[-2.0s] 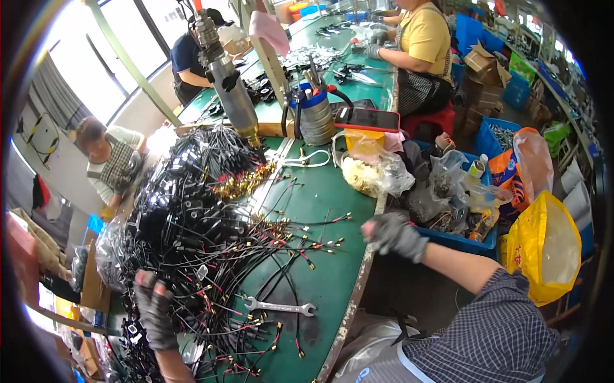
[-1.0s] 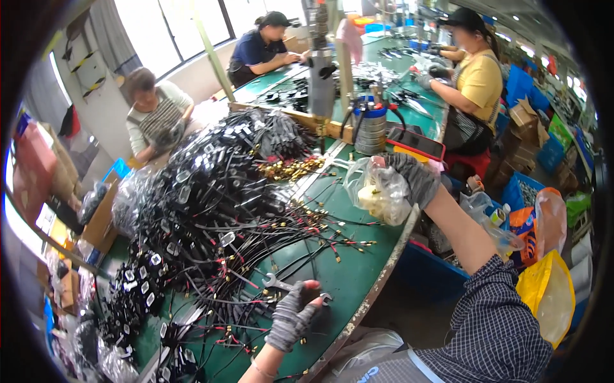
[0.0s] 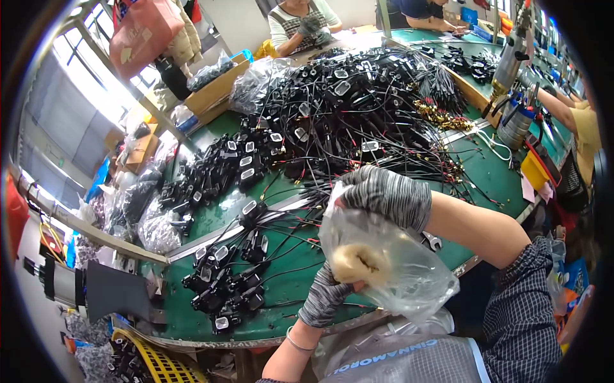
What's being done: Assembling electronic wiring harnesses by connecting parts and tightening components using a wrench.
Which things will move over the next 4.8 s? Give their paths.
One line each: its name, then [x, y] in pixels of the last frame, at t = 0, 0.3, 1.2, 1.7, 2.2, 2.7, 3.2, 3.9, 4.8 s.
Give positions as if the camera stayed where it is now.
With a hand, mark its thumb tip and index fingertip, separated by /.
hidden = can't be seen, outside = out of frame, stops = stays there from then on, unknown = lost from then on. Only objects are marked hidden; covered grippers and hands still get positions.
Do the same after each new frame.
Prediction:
stuffed bun in clear plastic bag: [376, 260] [365, 288] [414, 314] [419, 320] [429, 318] [417, 325] [415, 286] [484, 213] [521, 185]
left hand: [363, 279]/[358, 256] [350, 292]/[354, 269] [357, 288]/[370, 264] [395, 283]/[397, 246] [389, 302]/[380, 263] [399, 312]/[379, 264] [400, 323]/[360, 267] [441, 296]/[437, 256] [340, 349]/[337, 292]
right hand: [333, 202]/[336, 209] [326, 235]/[331, 237] [438, 283]/[418, 291] [466, 278]/[444, 275] [443, 281]/[426, 275] [435, 290]/[421, 275] [421, 300]/[409, 278] [495, 213]/[488, 196] [553, 199]/[563, 182]

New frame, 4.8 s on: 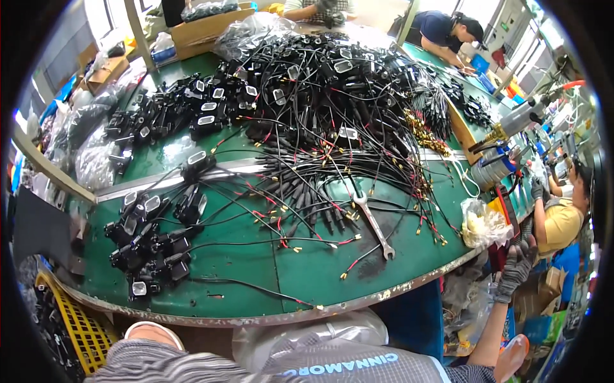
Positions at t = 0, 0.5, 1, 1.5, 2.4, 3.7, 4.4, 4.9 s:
steel open-end wrench: [374, 225] [381, 228] [400, 199] [380, 189] [334, 276] [344, 277] [341, 217] [370, 214]
black switch housing with cable: [198, 164] [198, 164] [191, 161] [266, 246] [282, 273] [280, 269] [295, 274] [285, 256]
left hand: [290, 359]/[291, 290] [181, 327]/[164, 292] [194, 169]/[190, 150] [263, 241]/[261, 224] [289, 286]/[264, 259] [287, 282]/[281, 263] [283, 281]/[283, 265] [288, 275]/[277, 252]
right hand: [509, 246]/[522, 235] [381, 224]/[387, 217] [404, 175]/[396, 184] [394, 173]/[380, 181] [334, 274]/[321, 279] [326, 248]/[317, 264] [328, 199]/[319, 234] [343, 200]/[329, 230]

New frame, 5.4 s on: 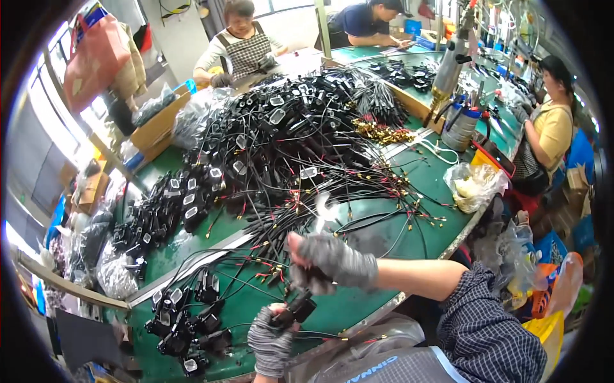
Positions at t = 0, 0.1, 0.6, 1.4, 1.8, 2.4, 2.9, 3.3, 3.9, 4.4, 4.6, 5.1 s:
steel open-end wrench: [317, 239] [322, 294] [324, 291] [284, 256] [299, 281] [305, 272] [309, 278] [314, 240] [309, 196] [325, 295] [322, 279] [316, 279]
black switch housing with cable: [296, 311] [284, 310] [285, 312] [308, 300] [300, 302] [300, 300] [298, 299] [316, 290] [314, 172] [334, 149] stops
black switch housing with cable: [215, 341] [215, 341] [215, 341] [215, 341] [215, 341] [215, 341] [215, 341] [215, 341] [225, 336] [283, 303] [294, 305] [301, 311]
left hand: [298, 322]/[285, 309] [299, 318]/[285, 303] [297, 319]/[283, 305] [289, 310]/[285, 298] [297, 308]/[283, 293] [291, 307]/[279, 291] [296, 310]/[280, 291] [294, 317]/[278, 297] [227, 345]/[208, 331] [290, 308]/[276, 299] [299, 312]/[283, 297] [307, 318]/[293, 301]
right hand: [287, 255]/[291, 274] [286, 305]/[287, 289] [289, 291]/[293, 297] [268, 259]/[287, 277] [264, 279]/[284, 290] [275, 291]/[279, 286] [275, 267]/[288, 288] [289, 248]/[301, 260] [276, 182]/[277, 188] [298, 292]/[297, 301] [296, 273]/[300, 291] [283, 288]/[289, 287]

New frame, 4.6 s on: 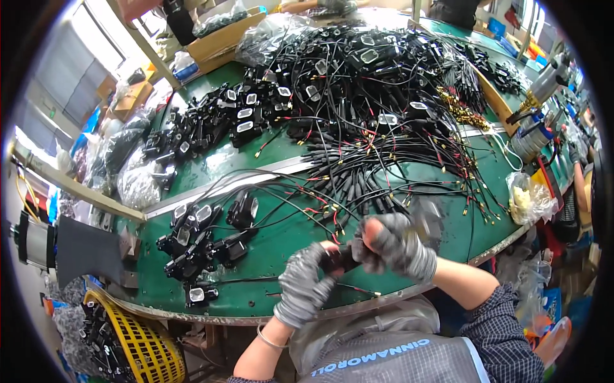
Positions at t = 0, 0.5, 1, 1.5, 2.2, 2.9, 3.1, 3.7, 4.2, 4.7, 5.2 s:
steel open-end wrench: [393, 237] [392, 236] [356, 220] [355, 212] [365, 238] [373, 206] [416, 218] [401, 212] [363, 208] [381, 245] [399, 205]
black switch housing with cable: [338, 259] [345, 268] [328, 277] [338, 271] [310, 265] [361, 261] [355, 254] [363, 254] [338, 264] [327, 255] [331, 236]
left hand: [341, 267]/[329, 246] [349, 277]/[341, 254] [331, 274]/[326, 256] [333, 276]/[338, 256] [328, 273]/[322, 253] [348, 268]/[354, 255] [355, 266]/[347, 240] [356, 262]/[358, 244] [337, 266]/[331, 247] [338, 265]/[323, 240] [323, 258]/[309, 234]
right hand: [371, 224]/[360, 245] [358, 237]/[354, 237] [341, 214]/[342, 246] [338, 207]/[347, 240] [350, 215]/[347, 244] [356, 198]/[368, 220] [398, 196]/[396, 220] [372, 205]/[380, 227] [339, 210]/[355, 238] [349, 229]/[340, 246] [369, 194]/[374, 189]

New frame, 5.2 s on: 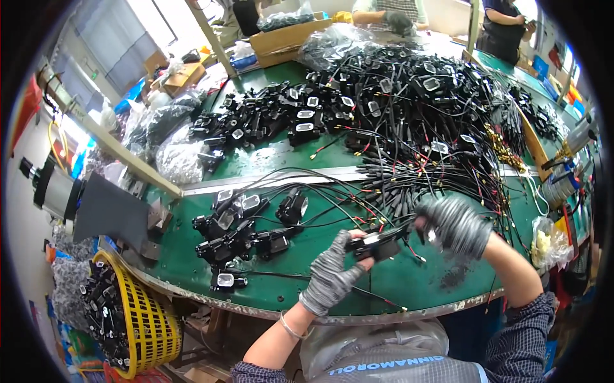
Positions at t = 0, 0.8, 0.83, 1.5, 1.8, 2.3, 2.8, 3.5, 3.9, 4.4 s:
steel open-end wrench: [441, 228] [440, 247] [443, 243] [432, 218] [422, 237] [418, 228] [417, 225] [429, 248] [437, 258] [412, 255]
black switch housing with cable: [272, 243] [304, 270] [310, 270] [381, 278] [382, 278] [392, 280] [394, 279] [375, 277] [369, 271] [361, 269]
left hand: [365, 266]/[357, 241] [308, 284]/[294, 265] [312, 285]/[298, 266] [366, 291]/[373, 274] [375, 280]/[379, 270] [376, 283]/[388, 272] [376, 285]/[387, 274] [377, 279]/[379, 268] [372, 280]/[371, 264] [366, 275]/[361, 258]
right hand: [418, 214]/[422, 210] [406, 236]/[409, 248] [407, 234]/[410, 247] [418, 209]/[409, 250] [402, 237]/[397, 267] [409, 226]/[399, 251] [406, 222]/[409, 259] [403, 237]/[397, 267] [404, 252]/[403, 264] [402, 245]/[392, 266]

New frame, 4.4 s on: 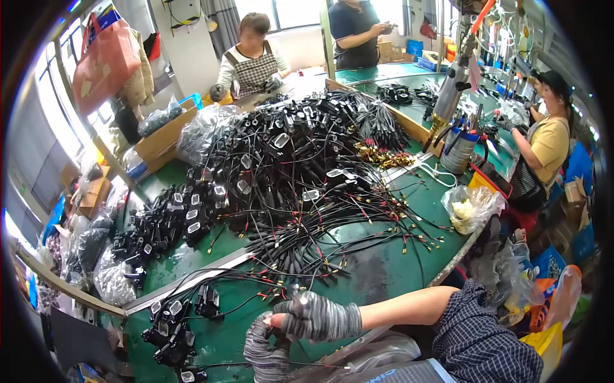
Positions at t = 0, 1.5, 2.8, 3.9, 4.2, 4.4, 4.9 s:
steel open-end wrench: [296, 311] [283, 274] [299, 294] [287, 273] [321, 309] [323, 232] [294, 223]
black switch housing with cable: [277, 331] [294, 324] [281, 321] [299, 321] [277, 324] [298, 296] hidden
left hand: [287, 333]/[274, 322] [288, 326]/[283, 319] [291, 327]/[277, 315] [290, 327]/[285, 320] [283, 334]/[269, 319] [253, 341]/[236, 327] [189, 332]/[176, 329]
right hand: [273, 311]/[289, 324] [273, 281]/[292, 302] [271, 294]/[284, 310] [270, 283]/[295, 309] [293, 309]/[303, 304] [296, 248]/[301, 245] [266, 217]/[282, 233]

